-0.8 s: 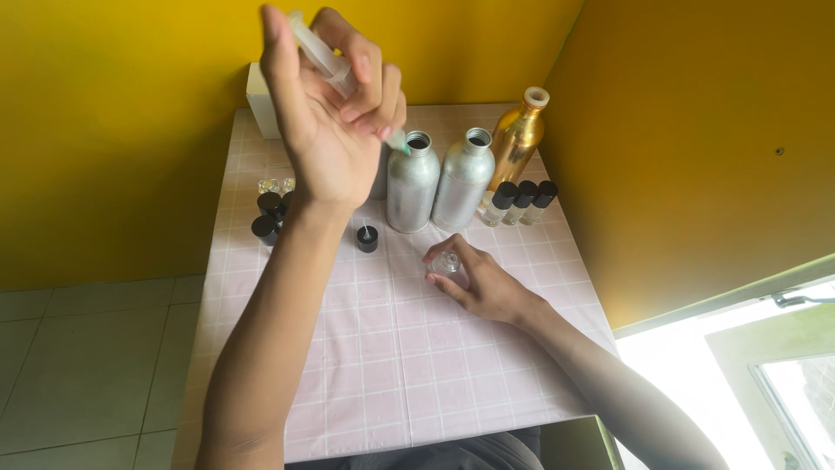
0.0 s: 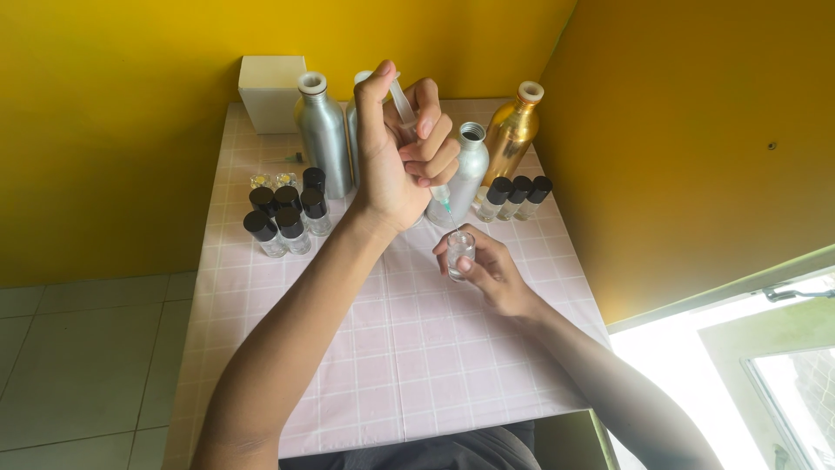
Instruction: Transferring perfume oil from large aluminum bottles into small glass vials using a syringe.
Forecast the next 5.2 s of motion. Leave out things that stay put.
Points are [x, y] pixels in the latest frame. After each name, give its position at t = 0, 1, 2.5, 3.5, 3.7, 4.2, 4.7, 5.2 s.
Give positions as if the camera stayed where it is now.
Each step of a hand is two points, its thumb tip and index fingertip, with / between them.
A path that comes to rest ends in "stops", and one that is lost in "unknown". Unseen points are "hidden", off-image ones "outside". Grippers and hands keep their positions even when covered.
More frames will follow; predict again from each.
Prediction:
clear plastic syringe with green needle hub: [417, 138] [438, 167] [462, 177] [490, 181] [486, 179] [480, 173] [469, 166] [441, 163]
small uncapped clear glass vial: [459, 255] [460, 270] [466, 266] [472, 266] [471, 267] [471, 268] [468, 270] [463, 273]
left hand: [388, 70]/[414, 136] [436, 98]/[448, 128] [473, 129]/[478, 138] [500, 140]/[535, 144] [494, 134]/[530, 138] [487, 128]/[525, 131] [465, 113]/[509, 114] [426, 94]/[458, 130]
right hand: [456, 260]/[439, 251] [496, 234]/[443, 278] [501, 234]/[449, 272] [505, 237]/[449, 271] [505, 239]/[449, 271] [505, 239]/[446, 274] [501, 242]/[447, 277] [488, 244]/[447, 280]

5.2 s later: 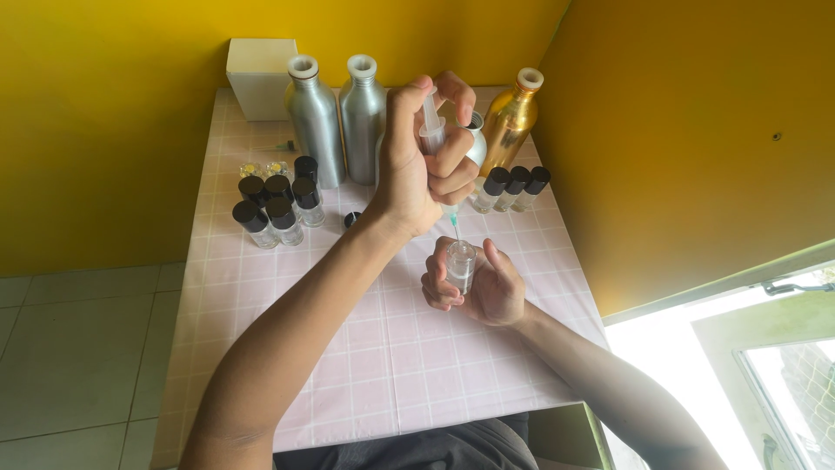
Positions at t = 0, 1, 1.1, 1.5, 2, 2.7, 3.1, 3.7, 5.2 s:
clear plastic syringe with green needle hub: [440, 154] [443, 163] [444, 162] [463, 164] [483, 170] [484, 160] [438, 97] [416, 69] [406, 89]
left hand: [424, 81]/[457, 120] [442, 103]/[452, 125] [442, 105]/[453, 125] [450, 107]/[481, 113] [495, 125]/[529, 122] [494, 109]/[534, 122] [431, 53]/[462, 83] [410, 38]/[441, 43] [411, 67]/[422, 53]

